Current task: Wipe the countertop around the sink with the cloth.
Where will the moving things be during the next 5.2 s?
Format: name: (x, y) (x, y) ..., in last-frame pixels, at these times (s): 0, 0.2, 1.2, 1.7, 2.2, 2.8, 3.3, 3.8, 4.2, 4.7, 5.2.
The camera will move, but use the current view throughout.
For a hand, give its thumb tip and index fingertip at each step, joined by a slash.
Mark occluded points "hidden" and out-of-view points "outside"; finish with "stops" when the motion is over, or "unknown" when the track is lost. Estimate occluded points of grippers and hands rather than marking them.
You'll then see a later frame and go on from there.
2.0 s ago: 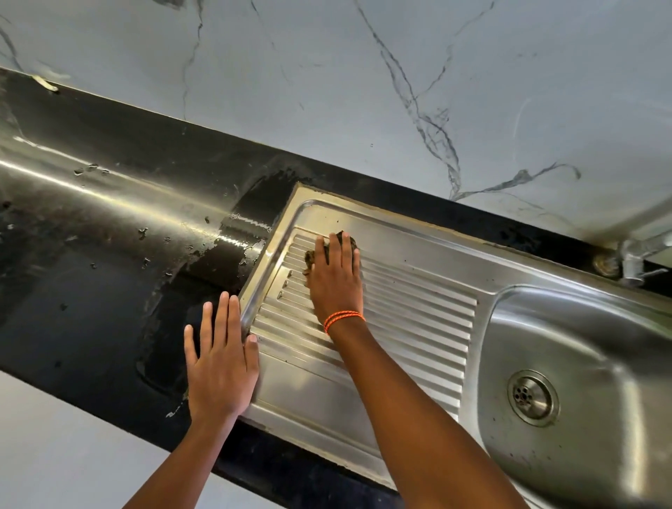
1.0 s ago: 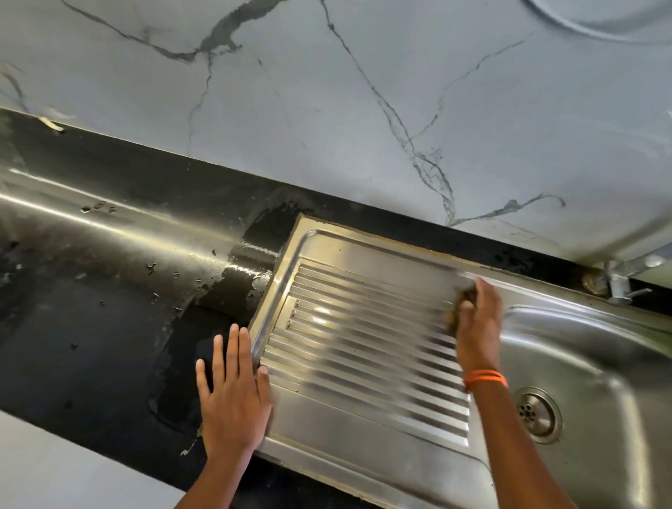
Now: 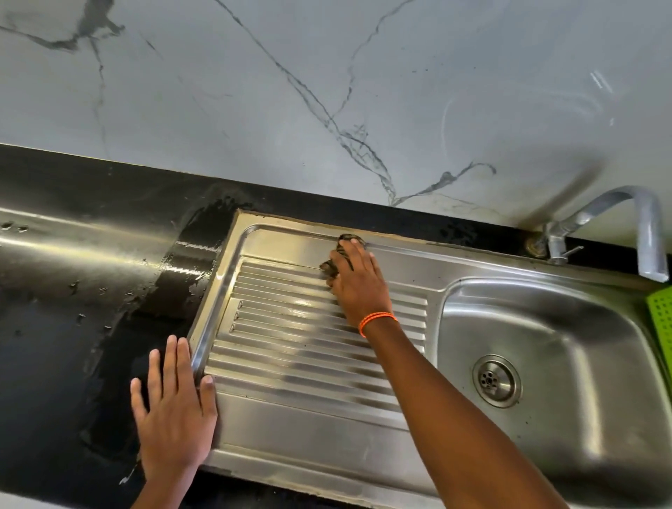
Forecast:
dark brown patterned cloth: (340, 257) (386, 266) (495, 337) (448, 291) (433, 371) (567, 491) (657, 413) (607, 315) (625, 401) (617, 432) (630, 446)
left hand: (206, 376)/(179, 345) (207, 378)/(180, 346) (397, 374)/(392, 345) (403, 370)/(391, 333) (404, 374)/(392, 338) (411, 374)/(394, 338) stops
right hand: (338, 277)/(335, 251) (387, 286)/(383, 260) (516, 342)/(497, 327) (467, 274)/(450, 282) (441, 369)/(438, 367) (575, 479)/(571, 476) (643, 430)/(624, 421) (599, 357)/(602, 347) (624, 411)/(617, 409) (630, 449)/(605, 439) (648, 445)/(611, 430)

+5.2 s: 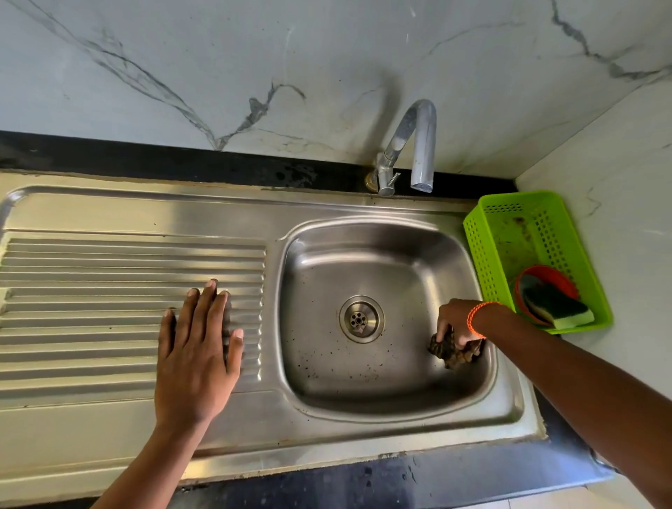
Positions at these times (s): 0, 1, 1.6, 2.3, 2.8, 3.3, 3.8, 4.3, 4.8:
dark brown patterned cloth: (454, 349) (462, 317) (358, 397) (333, 292) (362, 258) (298, 280) (308, 377) (366, 317) (312, 328)
right hand: (465, 345)/(442, 340) (434, 321)/(434, 320) (363, 387)/(365, 382) (341, 302)/(336, 280) (363, 273)/(373, 253) (323, 297)/(296, 272) (320, 371)/(302, 378) (380, 306)/(356, 315) (334, 324)/(306, 323)

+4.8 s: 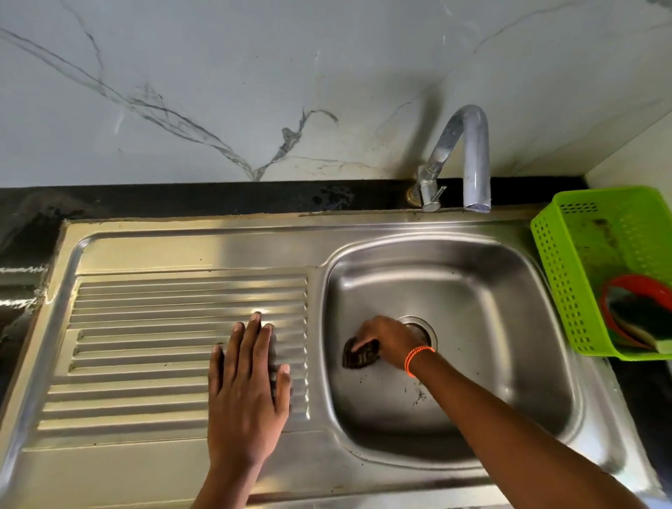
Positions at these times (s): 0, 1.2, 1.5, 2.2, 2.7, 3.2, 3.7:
dark brown patterned cloth: (360, 354) (474, 342) (483, 353) (431, 386) (425, 305) (555, 262) (588, 239)
right hand: (384, 349)/(354, 348) (501, 354)/(469, 340) (482, 362)/(487, 347) (425, 388)/(441, 388) (427, 314)/(432, 306) (551, 272)/(572, 245) (591, 249)/(603, 232)

